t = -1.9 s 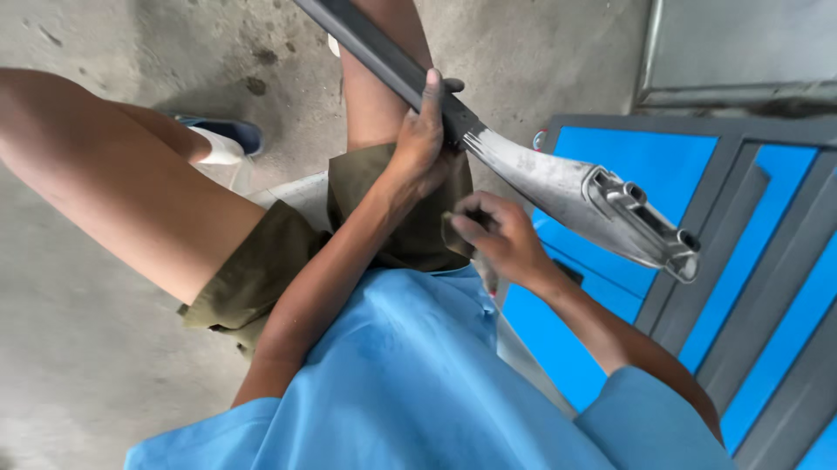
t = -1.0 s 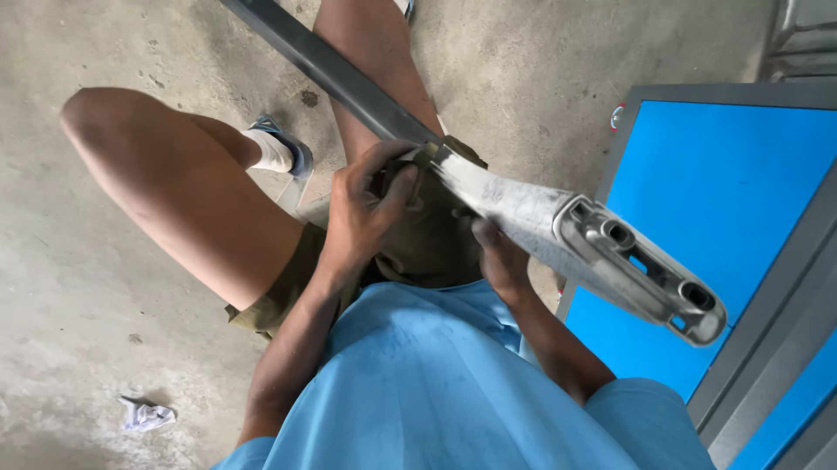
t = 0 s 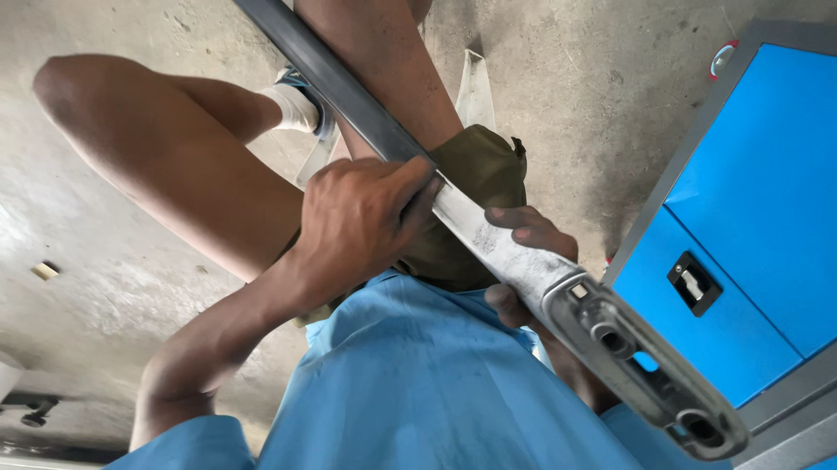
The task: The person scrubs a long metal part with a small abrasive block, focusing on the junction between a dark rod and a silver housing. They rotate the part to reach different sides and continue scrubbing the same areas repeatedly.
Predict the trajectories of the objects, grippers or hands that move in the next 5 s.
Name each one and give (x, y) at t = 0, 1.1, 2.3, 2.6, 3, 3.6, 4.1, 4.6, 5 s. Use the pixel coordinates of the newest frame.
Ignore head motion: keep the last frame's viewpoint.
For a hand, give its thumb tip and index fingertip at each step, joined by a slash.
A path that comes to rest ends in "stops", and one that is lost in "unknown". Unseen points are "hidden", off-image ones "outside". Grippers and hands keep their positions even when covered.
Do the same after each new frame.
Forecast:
long dark rail with silver housing: (438, 185) (475, 200) (463, 199) (464, 204) (468, 202) (469, 207) (459, 202) (464, 202) (453, 194)
small olive abrasive block: (421, 197) (453, 188) (444, 218) (447, 220) (446, 226) (451, 197) hidden hidden hidden
left hand: (436, 185)/(419, 186) (468, 184)/(443, 198) (469, 185)/(449, 193) (465, 202)/(449, 205) (465, 198)/(447, 207) (462, 197)/(435, 207) (449, 284)/(478, 221) (425, 258)/(457, 196) (390, 238)/(400, 171)
right hand: (492, 292)/(526, 230) (511, 261)/(553, 222) (516, 287)/(558, 246) (516, 289)/(554, 248) (519, 289)/(560, 249) (527, 291)/(573, 251) (528, 285)/(571, 244) (521, 284)/(574, 244) (500, 287)/(549, 245)

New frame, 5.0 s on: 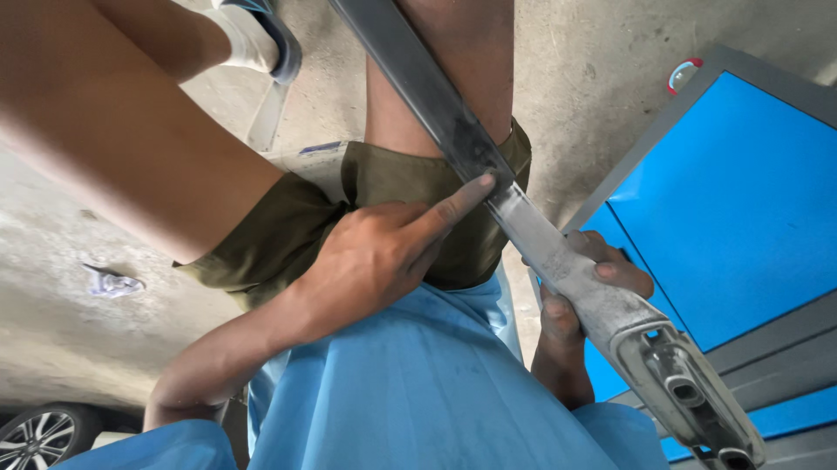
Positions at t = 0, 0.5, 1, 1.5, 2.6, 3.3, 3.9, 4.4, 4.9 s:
long dark rail with silver housing: (505, 198) (495, 198) (491, 201) (493, 197) (501, 207) (507, 199) (524, 207) (505, 202) (512, 211)
small olive abrasive block: hidden (374, 172) (409, 193) (473, 198) (471, 212) (481, 212) (487, 206) (483, 218) (495, 199)
left hand: (439, 240)/(483, 179) (389, 189)/(377, 128) (414, 211)/(409, 180) (489, 198)/(490, 172) (485, 207)/(487, 199) (501, 206)/(501, 195) (514, 197)/(512, 187) (509, 207)/(503, 197) (521, 209)/(512, 204)
right hand: (549, 299)/(604, 265) (533, 291)/(589, 255) (529, 291)/(585, 259) (524, 295)/(577, 266) (528, 288)/(573, 263) (533, 294)/(576, 267) (550, 290)/(600, 254) (543, 287)/(586, 260) (546, 288)/(589, 261)

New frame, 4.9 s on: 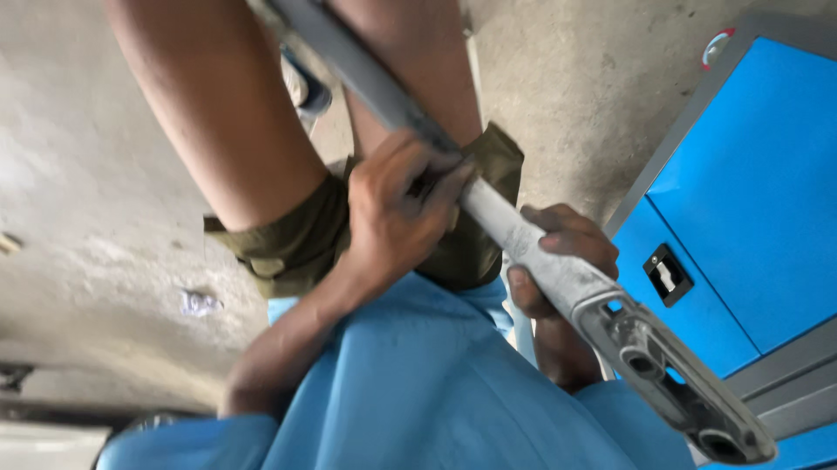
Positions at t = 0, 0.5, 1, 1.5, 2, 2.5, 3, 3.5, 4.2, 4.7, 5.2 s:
long dark rail with silver housing: (473, 191) (478, 200) (471, 191) (471, 189) (491, 190) (481, 198) (484, 197) (480, 191) (487, 182) (472, 189) (458, 184)
small olive abrasive block: (438, 176) (443, 191) (450, 211) (434, 215) (448, 187) (439, 201) (433, 196) (463, 240) (443, 212) (424, 217) (428, 240)
left hand: (468, 184)/(454, 179) (480, 183)/(463, 178) (483, 205)/(471, 197) (466, 190)/(452, 186) (464, 192)/(453, 188) (463, 197)/(452, 187) (471, 195)/(453, 189) (493, 240)/(479, 229) (466, 216)/(447, 216) (454, 212)/(432, 216) (457, 236)/(436, 233)
right hand: (518, 268)/(559, 235) (510, 278)/(547, 246) (511, 282)/(548, 248) (517, 276)/(554, 245) (529, 264)/(575, 233) (515, 269)/(557, 234) (518, 267)/(566, 231) (517, 278)/(562, 239) (536, 259)/(583, 224) (525, 267)/(565, 230) (522, 260)/(569, 231)

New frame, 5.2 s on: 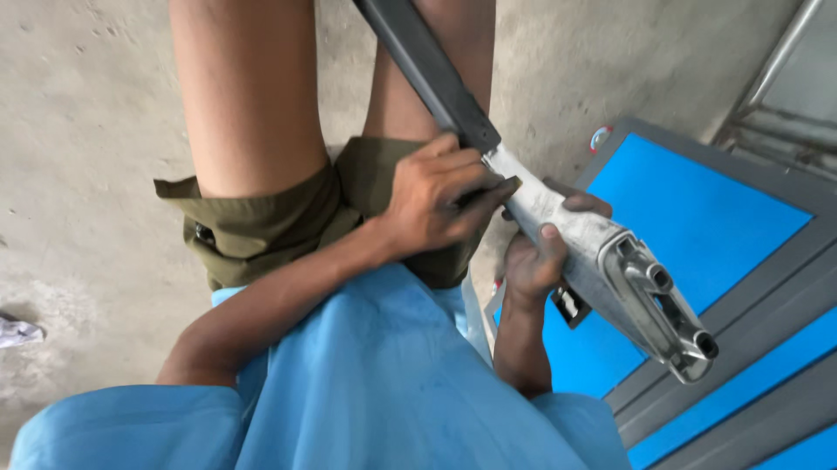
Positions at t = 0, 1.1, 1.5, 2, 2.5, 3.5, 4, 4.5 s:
long dark rail with silver housing: (494, 155) (506, 147) (509, 140) (497, 145) (496, 140) (506, 149) (517, 148) (514, 140)
small olive abrasive block: (479, 193) (486, 178) (474, 188) (460, 166) (436, 179) (522, 186) (519, 165) (531, 178)
left hand: (508, 191)/(492, 185) (505, 179)/(493, 173) (502, 195)/(498, 183) (447, 162)/(463, 145) (444, 171)/(459, 166) (453, 69)/(522, 77) (510, 66)/(514, 97) (514, 62)/(518, 86)
right hand: (550, 226)/(587, 206) (581, 217)/(592, 188) (589, 205)/(594, 178) (570, 215)/(588, 185) (560, 214)/(583, 181) (507, 180)/(527, 157) (497, 160)/(507, 152) (502, 157)/(517, 160)

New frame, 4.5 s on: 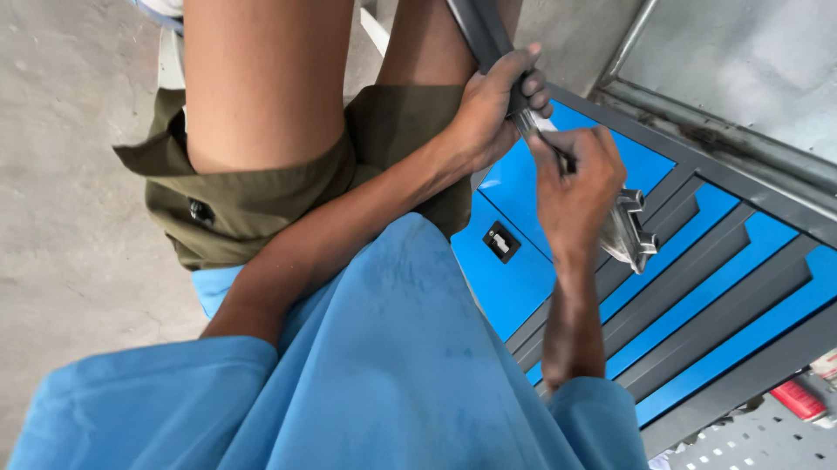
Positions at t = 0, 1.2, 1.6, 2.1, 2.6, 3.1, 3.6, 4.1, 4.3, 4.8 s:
long dark rail with silver housing: (521, 116) (513, 121) (518, 120) (515, 105) (502, 115) (508, 116) (476, 81) (491, 85) stops
small olive abrasive block: (553, 151) (544, 145) (547, 143) (468, 144) (507, 153) (539, 160) (529, 145) (548, 138) (532, 104) (532, 118)
left hand: (529, 48)/(527, 69) (514, 54)/(511, 77) (517, 54)/(514, 79) (521, 47)/(510, 82) (503, 40)/(502, 69) (443, 5)/(549, 37) outside/(461, 0) outside/(472, 13) stops
right hand: (528, 133)/(542, 137) (514, 132)/(533, 130) (518, 137)/(536, 135) (460, 160)/(475, 146) (446, 350)/(439, 362) (523, 153)/(539, 145) (513, 136)/(527, 132) (509, 116)/(534, 114) (501, 99)/(531, 109) (506, 104)/(523, 90)

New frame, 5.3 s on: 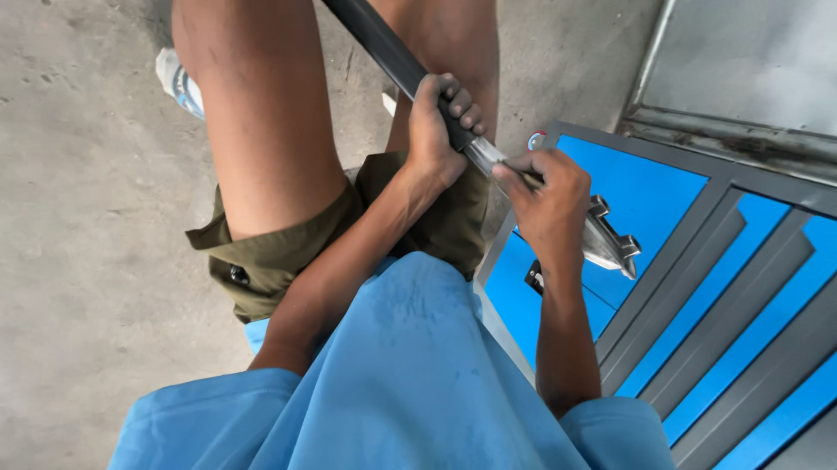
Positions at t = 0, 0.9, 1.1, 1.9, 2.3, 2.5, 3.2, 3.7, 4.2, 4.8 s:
long dark rail with silver housing: (473, 146) (474, 146) (476, 148) (475, 144) (483, 144) (483, 148) (483, 126) (472, 138) stops
small olive abrasive block: (526, 176) (504, 151) (521, 173) (521, 172) (503, 160) (508, 166) (522, 168) (490, 150) (507, 157) (488, 141)
left hand: (444, 75)/(446, 94) (445, 73)/(448, 89) (443, 75)/(451, 92) (442, 73)/(447, 90) (453, 72)/(455, 93) (456, 74)/(458, 96) (400, 42)/(455, 69) (444, 77)/(448, 93) (444, 75)/(448, 84) (447, 79)/(453, 87)
right hand: (483, 161)/(503, 157) (477, 153)/(499, 150) (477, 161)/(501, 158) (480, 164)/(504, 161) (481, 161)/(499, 159) (476, 159)/(495, 157) (511, 160)/(522, 152) (474, 142)/(496, 144) (480, 144)/(508, 154) (469, 135)/(497, 146)

